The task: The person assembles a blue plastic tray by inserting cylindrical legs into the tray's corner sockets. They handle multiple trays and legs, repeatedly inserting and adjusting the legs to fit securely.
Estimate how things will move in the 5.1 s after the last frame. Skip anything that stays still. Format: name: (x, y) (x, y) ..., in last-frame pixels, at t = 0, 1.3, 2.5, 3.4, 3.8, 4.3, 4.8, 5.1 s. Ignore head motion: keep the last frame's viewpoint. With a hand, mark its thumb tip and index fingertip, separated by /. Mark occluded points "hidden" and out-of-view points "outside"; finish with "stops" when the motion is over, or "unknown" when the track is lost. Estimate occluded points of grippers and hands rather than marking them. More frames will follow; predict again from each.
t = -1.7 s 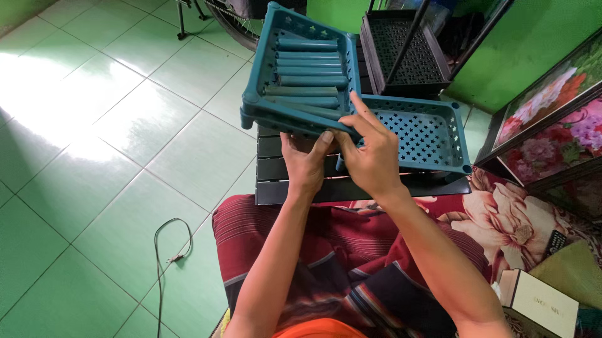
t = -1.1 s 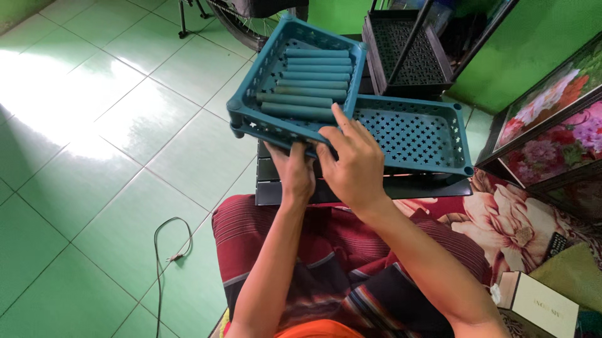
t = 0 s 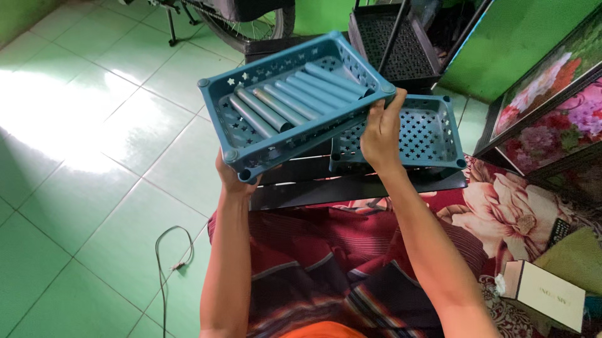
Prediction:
blue perforated tray holding tubes: (295, 103) (309, 119) (291, 99) (296, 29) (295, 41) (296, 67) (300, 58) (300, 58)
blue perforated tray: (301, 143) (303, 165) (283, 156) (198, 117) (185, 119) (191, 119) (200, 116) (202, 114)
blue perforated tray with short feet: (403, 133) (403, 133) (403, 133) (403, 133) (403, 133) (403, 133) (403, 133) (388, 130)
blue plastic tube leg: (277, 107) (292, 119) (279, 108) (290, 30) (288, 48) (285, 75) (282, 68) (282, 68)
blue plastic tube leg: (262, 110) (279, 110) (262, 102) (279, 24) (278, 41) (274, 71) (269, 64) (269, 64)
left hand: (226, 138)/(250, 125) (228, 117)/(256, 105) (235, 129)/(237, 107) (176, 161)/(180, 147) (162, 168)/(165, 148) (165, 167)/(167, 145) (172, 166)/(175, 141) (175, 162)/(178, 137)
right hand: (378, 97)/(379, 96) (396, 90)/(386, 84) (368, 99)/(379, 97) (359, 51)/(365, 59) (346, 59)/(353, 60) (340, 73)/(350, 70) (364, 105)/(372, 97) (439, 145)/(453, 143)

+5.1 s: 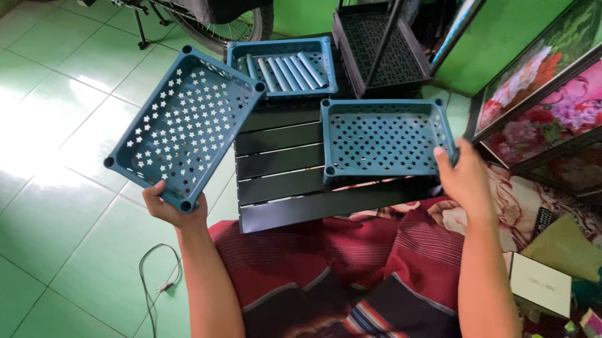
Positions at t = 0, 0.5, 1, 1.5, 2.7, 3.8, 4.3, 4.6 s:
blue perforated tray: (185, 128) (193, 116) (222, 114) (236, 119) (370, 125) (162, 66) (160, 76) (163, 73)
blue perforated tray with short feet: (388, 138) (335, 136) (314, 128) (314, 126) (267, 111) stops
left hand: (159, 183)/(159, 154) (162, 180)/(165, 150) (179, 176)/(184, 144) (192, 176)/(201, 144) (294, 198)/(262, 163) (144, 131)/(138, 115) (139, 138)/(137, 123) (144, 137)/(144, 123)
right hand: (437, 148)/(450, 144) (390, 153)/(405, 137) (365, 141)/(383, 126) (351, 142)/(370, 125) (430, 127)/(430, 116) (295, 91)/(298, 90) (277, 79)/(285, 80) (280, 81)/(284, 79)

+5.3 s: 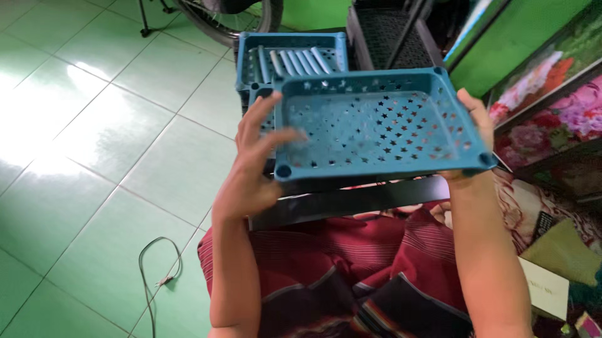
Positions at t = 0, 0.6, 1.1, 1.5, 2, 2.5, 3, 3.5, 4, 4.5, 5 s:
blue perforated tray: (376, 124) (464, 152) (465, 160) (424, 152) (396, 150) (387, 151) (404, 153) stops
blue perforated tray with short feet: (265, 105) (314, 124) (290, 116) (266, 97) (293, 106) (213, 75) (186, 83) (180, 78) (179, 78) (256, 85) (352, 114)
blue plastic tube leg: (277, 63) (277, 63) (277, 63) (277, 63) (277, 63) (277, 63) (277, 63) (280, 71) (333, 81) (419, 119) (408, 132)
left hand: (289, 175)/(295, 142) (260, 126)/(251, 125) (220, 136)/(225, 134) (197, 135)/(207, 129) (221, 133)/(229, 127) (168, 137)/(176, 132) (151, 148)/(160, 145) (152, 147)/(156, 146) (173, 150)/(152, 130) (215, 149)/(197, 127) (259, 154)/(254, 109)
right hand: (463, 95)/(431, 92) (545, 169)/(520, 154) (547, 180)/(523, 164) (495, 156)/(479, 160) (454, 149)/(447, 157) (423, 135)/(426, 132) (328, 106)/(332, 106) (280, 86)/(290, 72) (347, 94)/(341, 102) (419, 128)/(412, 126) (411, 142)/(399, 143)

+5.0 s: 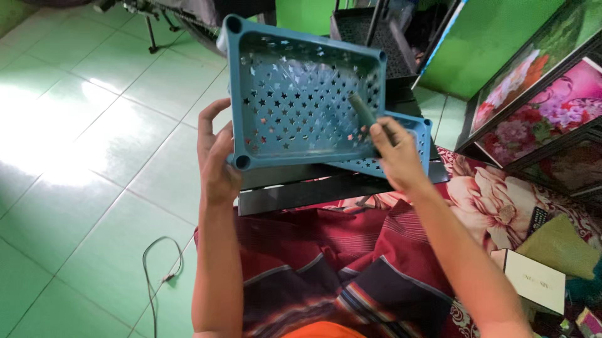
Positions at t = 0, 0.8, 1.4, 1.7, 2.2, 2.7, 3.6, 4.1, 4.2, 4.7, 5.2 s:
blue perforated tray with short feet: (307, 99) (345, 84) (390, 77) (405, 80) (424, 85) (428, 89) (424, 83) (408, 78) (408, 78) (407, 73) (402, 63)
blue plastic tube leg: (369, 119) (391, 132) (410, 142) (452, 158) (483, 146) (470, 155) (469, 149) (440, 135) (437, 135) (444, 134) (432, 133)
left hand: (226, 134)/(228, 100) (311, 109)/(253, 79) (372, 101)/(314, 67) (389, 125)/(347, 90) (406, 134)/(378, 87) (412, 136)/(393, 83) (408, 128)/(389, 74) (394, 109)/(373, 75) (395, 110)/(370, 77) (393, 108)/(371, 71) (389, 97)/(355, 62)
right hand: (373, 129)/(365, 132) (380, 143)/(363, 145) (406, 154)/(399, 147) (432, 177)/(443, 155) (460, 169)/(475, 140) (444, 177)/(465, 143) (439, 168)/(454, 133) (416, 142)/(447, 127) (412, 144)/(446, 129) (419, 141)/(437, 134) (406, 141)/(444, 122)

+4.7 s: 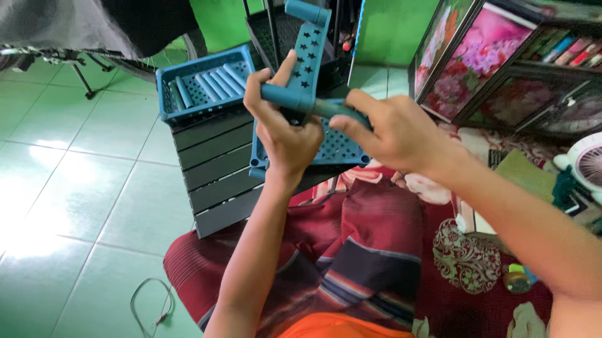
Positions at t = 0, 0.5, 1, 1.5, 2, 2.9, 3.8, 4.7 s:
blue perforated tray with short feet: (305, 64) (287, 58) (283, 59) (264, 60) (243, 54) (178, 81) (140, 132) (175, 132)
blue plastic tube leg: (344, 114) (327, 116) (318, 112) (302, 101) (288, 104) (226, 121) (135, 121) (81, 167)
left hand: (307, 99)/(266, 72) (293, 91)/(238, 70) (278, 94)/(232, 59) (261, 90)/(209, 58) (252, 88)/(204, 71) (207, 107)/(140, 104) (90, 133)/(38, 147) (127, 164)/(127, 161)
right hand: (333, 125)/(350, 113) (319, 128)/(345, 102) (309, 125)/(328, 116) (296, 119)/(324, 106) (281, 116)/(300, 98) (230, 143)/(247, 116) (237, 129)/(236, 119) (324, 250)/(326, 253)

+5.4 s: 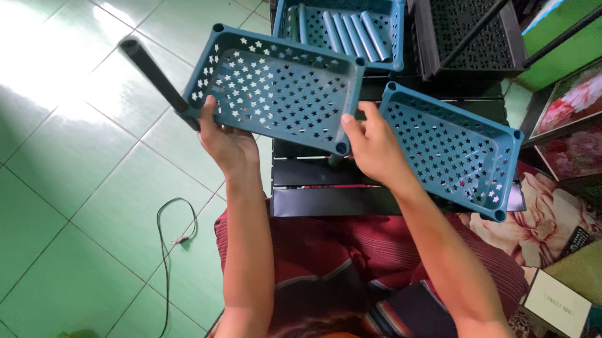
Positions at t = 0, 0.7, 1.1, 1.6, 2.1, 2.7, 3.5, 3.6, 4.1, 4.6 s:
blue perforated tray with short feet: (275, 90) (188, 67) (192, 66) (192, 67) (233, 48) (244, 58) (329, 66) (353, 86) (373, 116) (368, 154)
blue plastic tube leg: (155, 75) (41, 64) (46, 55) (37, 39) outside (171, 22) (418, 110) (443, 142) (457, 204) (431, 249)
blue plastic tube leg: (303, 23) (303, 23) (301, 14) (324, 10) (402, 121) (421, 123) (486, 11) outside (488, 27) (488, 55)
left hand: (210, 101)/(210, 96) (207, 103)/(186, 85) (205, 100)/(182, 84) (207, 108)/(213, 78) (278, 116)/(235, 77) (279, 135)/(243, 96) (333, 147)/(311, 111) (342, 154)/(323, 118) (278, 141)/(253, 80) (416, 71)/(403, 32)
right hand: (345, 116)/(347, 110) (313, 47)/(315, 49) (283, 46)/(304, 35) (338, 49)/(341, 49) (411, 145)/(410, 131) (414, 136)/(405, 149) (437, 37)/(425, 25) (442, 6)/(422, 6) (402, 75)/(438, 59) (389, 130)/(426, 110)

